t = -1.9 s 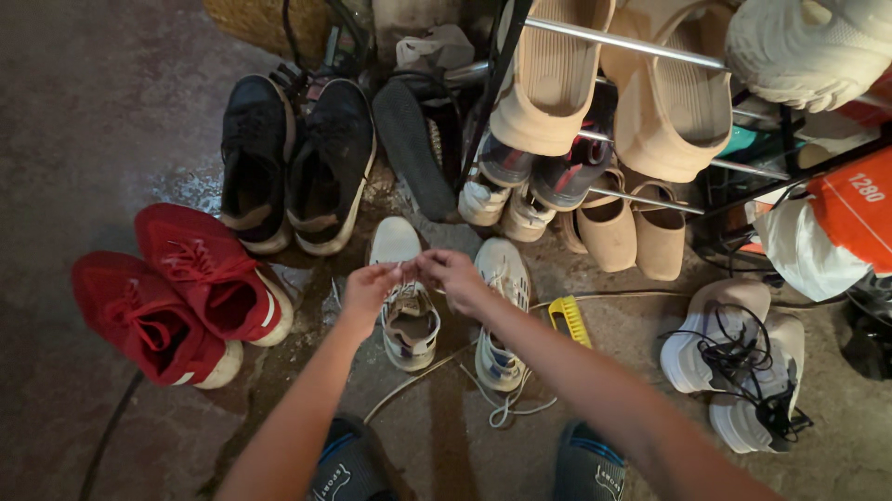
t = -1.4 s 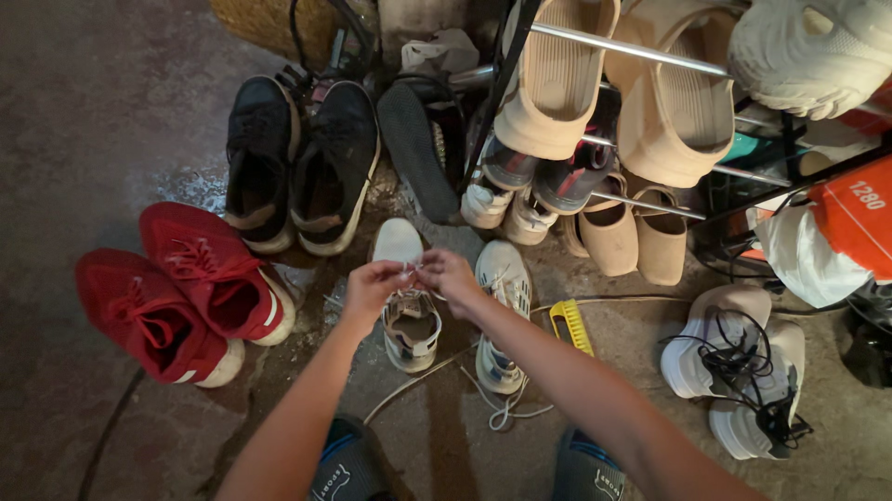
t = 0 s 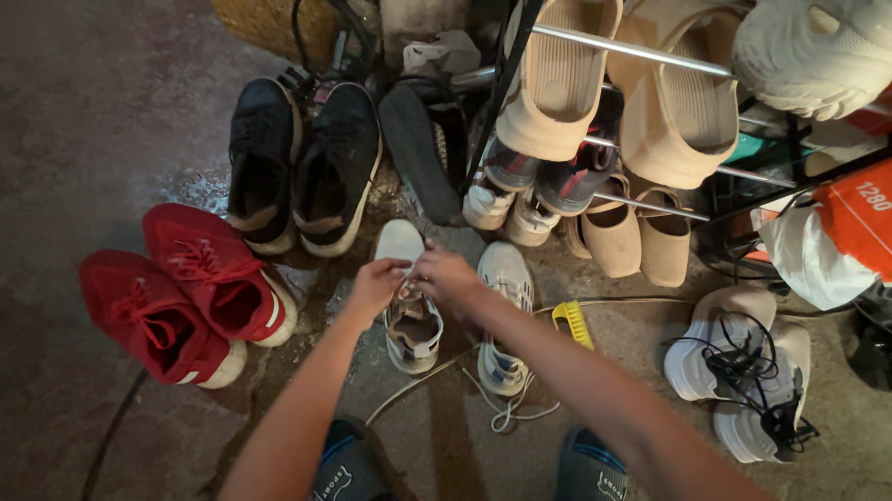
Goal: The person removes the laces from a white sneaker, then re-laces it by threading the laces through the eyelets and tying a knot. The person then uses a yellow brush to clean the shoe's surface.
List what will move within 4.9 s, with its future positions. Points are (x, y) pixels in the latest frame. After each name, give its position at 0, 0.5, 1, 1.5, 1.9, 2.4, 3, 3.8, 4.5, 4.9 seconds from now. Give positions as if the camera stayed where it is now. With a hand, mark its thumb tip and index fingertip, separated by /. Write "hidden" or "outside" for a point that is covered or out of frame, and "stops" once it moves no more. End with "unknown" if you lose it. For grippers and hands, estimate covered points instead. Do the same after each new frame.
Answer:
white shoelace: (408, 278) (404, 283) (405, 294) (409, 293) (414, 294) (406, 297) (404, 296) (404, 299) (424, 303) (419, 300)
left hand: (405, 281)/(410, 270) (371, 289)/(375, 285) (364, 302)/(361, 303) (379, 277)/(370, 258) (382, 274)/(387, 266) (329, 303)/(327, 303) (321, 309)/(317, 313) (321, 322)/(318, 325) (405, 315)/(420, 289) (400, 278)/(396, 272)
right hand: (417, 289)/(415, 281) (427, 279)/(436, 281) (451, 289)/(456, 285) (447, 307)/(451, 298) (447, 305)/(459, 303) (459, 293)/(466, 289) (473, 291)/(475, 269) (477, 295)/(482, 287) (471, 304)/(464, 295) (462, 328)/(458, 325)

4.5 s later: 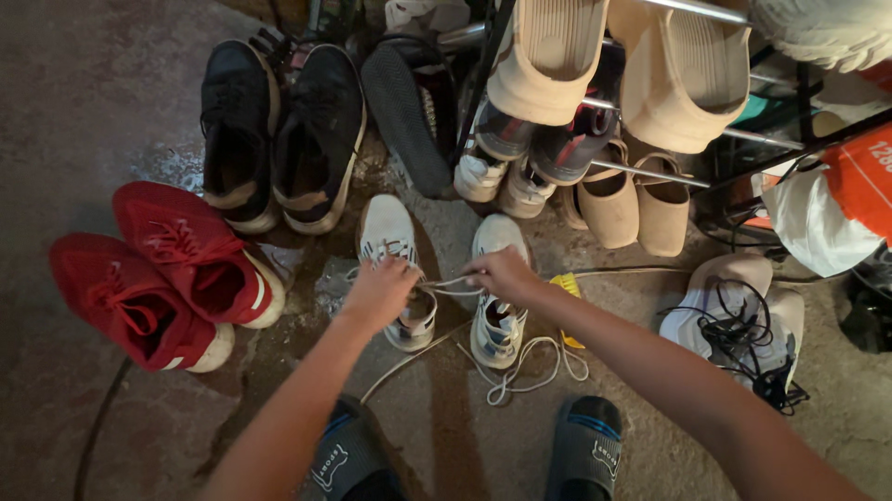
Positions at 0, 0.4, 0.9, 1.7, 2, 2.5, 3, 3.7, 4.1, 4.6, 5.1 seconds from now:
white shoelace: (422, 284) (418, 281) (393, 275) (394, 266) (396, 262) (392, 254) (396, 265) (398, 279) (398, 266) (405, 268) (404, 276)
left hand: (403, 298)/(417, 270) (397, 259)/(392, 252) (382, 286)/(368, 289) (378, 233)/(388, 237) (397, 282)/(399, 262) (392, 265)/(388, 243) (372, 277)/(372, 270) (347, 286)/(347, 287) (391, 287)/(399, 276) (389, 300)/(404, 284) (381, 287)/(380, 284)
right hand: (471, 284)/(464, 274) (462, 309)/(458, 306) (410, 276)/(404, 283) (399, 265)/(390, 260) (408, 265)/(392, 258) (406, 268)/(400, 258) (409, 276)/(412, 266) (432, 288)/(446, 288) (400, 268)/(417, 270) (401, 257)/(412, 256) (425, 280)/(431, 273)

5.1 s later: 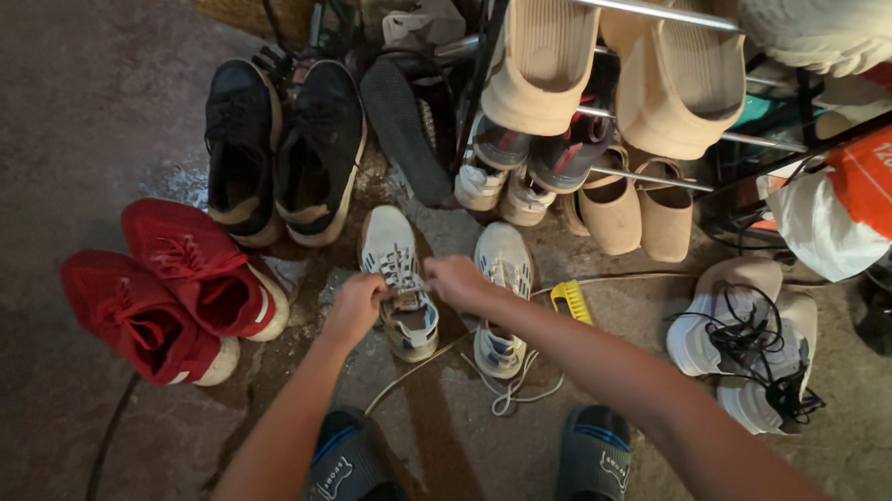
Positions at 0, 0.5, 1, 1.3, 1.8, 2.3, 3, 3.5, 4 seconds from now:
white sneaker with dark stripes: (399, 284) (394, 281) (446, 287) (557, 327) (673, 258) (679, 189) (706, 173) (717, 159) (681, 170)
white shoelace: (403, 283) (391, 274) (437, 275) (547, 307) (658, 242) (674, 166) (709, 144) (714, 131) hidden
left hand: (380, 294)/(379, 291) (395, 310)/(389, 312) (434, 339)/(420, 325) (535, 364)/(524, 349) (620, 284)/(614, 271) (631, 210)/(616, 194) (634, 246)/(637, 183) (603, 192)/(609, 158) (544, 242)/(576, 196)
right hand: (424, 286)/(430, 279) (419, 318)/(441, 321) (488, 340)/(485, 335) (598, 381)/(582, 373) (691, 313)/(680, 286) (687, 225)/(680, 208) (699, 180)/(706, 165) (637, 195)/(702, 163) (594, 245)/(658, 202)

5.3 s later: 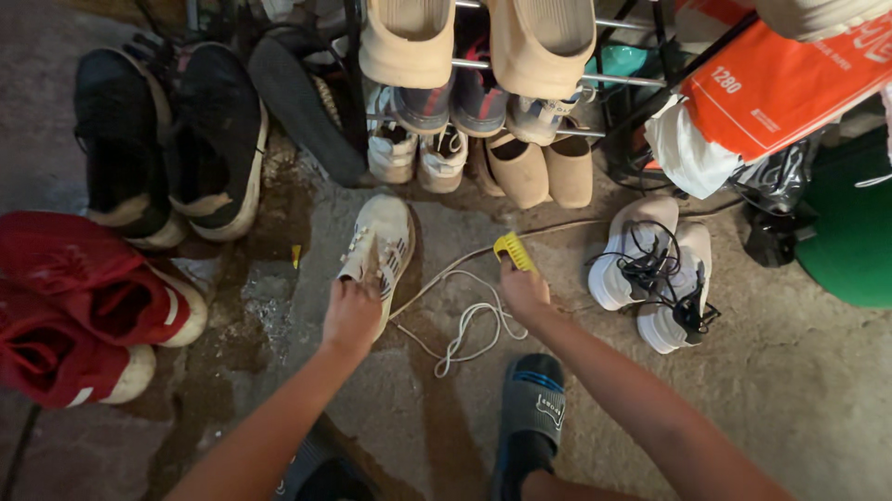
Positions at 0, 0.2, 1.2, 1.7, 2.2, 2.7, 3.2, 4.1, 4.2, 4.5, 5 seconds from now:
white sneaker with dark stripes, unlaced: (376, 262) (373, 262) (372, 258) (342, 261) (331, 266) (350, 278) (347, 283) (342, 284) (336, 285) (341, 288) (346, 292)
yellow scrub brush: (516, 256) (510, 252) (407, 267) (377, 282) (368, 232) (350, 296) (404, 226) (388, 230) (385, 274) (384, 261) (429, 210)
left hand: (371, 306)/(366, 290) (362, 302)/(363, 288) (360, 306)/(366, 291) (314, 295)/(325, 290) (304, 307)/(312, 301) (341, 343)/(337, 321) (339, 344)/(336, 333) (320, 332)/(316, 320) (315, 328)/(313, 317) (317, 328)/(313, 315) (322, 336)/(317, 325)
right hand: (505, 269)/(510, 269) (503, 275)/(507, 271) (418, 270)/(409, 263) (402, 283)/(389, 262) (380, 253)/(395, 234) (377, 298)/(393, 284) (398, 240)/(417, 240) (416, 244)/(424, 236) (412, 258)/(414, 252) (418, 259)/(429, 246) (423, 228)/(441, 222)

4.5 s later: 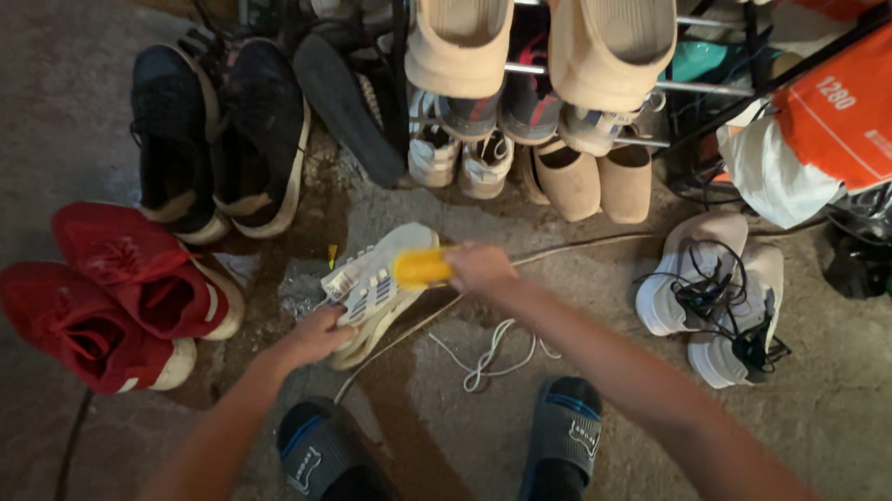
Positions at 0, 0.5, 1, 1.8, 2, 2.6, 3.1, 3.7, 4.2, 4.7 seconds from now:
white sneaker with dark stripes, unlaced: (379, 292) (384, 296) (394, 294) (376, 301) (370, 307) (354, 254) (385, 241) (395, 240) (371, 275) (365, 276)
yellow scrub brush: (424, 267) (472, 216) (462, 246) (401, 233) (361, 240) (425, 226) (457, 271) (402, 275) (461, 252) (423, 255)
left hand: (353, 330)/(349, 315) (358, 338)/(353, 326) (370, 357)/(365, 347) (343, 336)/(346, 324) (357, 326)/(359, 314) (371, 320)/(361, 266) (405, 243)/(381, 199) (367, 224)/(364, 226) (352, 267)/(358, 294) (358, 273)/(360, 281)
right hand: (457, 265)/(469, 252) (464, 233)/(482, 227) (460, 259)/(481, 247) (385, 241)/(433, 223) (373, 254)/(410, 234) (421, 237)/(451, 240) (454, 269)/(484, 278) (410, 302)/(421, 288) (450, 264)/(474, 257) (427, 272)/(452, 268)

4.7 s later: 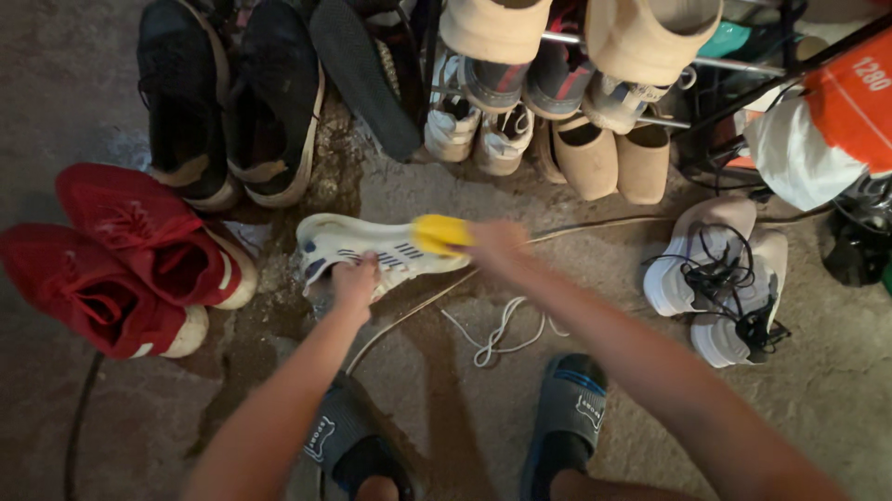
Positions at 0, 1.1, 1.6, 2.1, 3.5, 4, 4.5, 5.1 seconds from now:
white sneaker with dark stripes, unlaced: (381, 255) (373, 244) (396, 259) (388, 279) (409, 294) (431, 298) (403, 271) (389, 272)
yellow scrub brush: (442, 235) (476, 252) (492, 206) (414, 292) (506, 200) (470, 275) (406, 265) (450, 264)
left hand: (374, 252)/(375, 260) (367, 243)/(361, 241) (392, 269)/(362, 283) (379, 262)/(375, 246) (411, 287)/(414, 276) (413, 296)/(429, 289) (377, 266)/(379, 248) (380, 335)/(372, 313)
right hand: (446, 252)/(470, 249) (468, 259)/(482, 256) (499, 212)/(517, 207) (420, 308)/(429, 267) (508, 200)/(506, 188) (511, 246)/(499, 240) (437, 259)/(427, 258) (466, 254)/(458, 259)

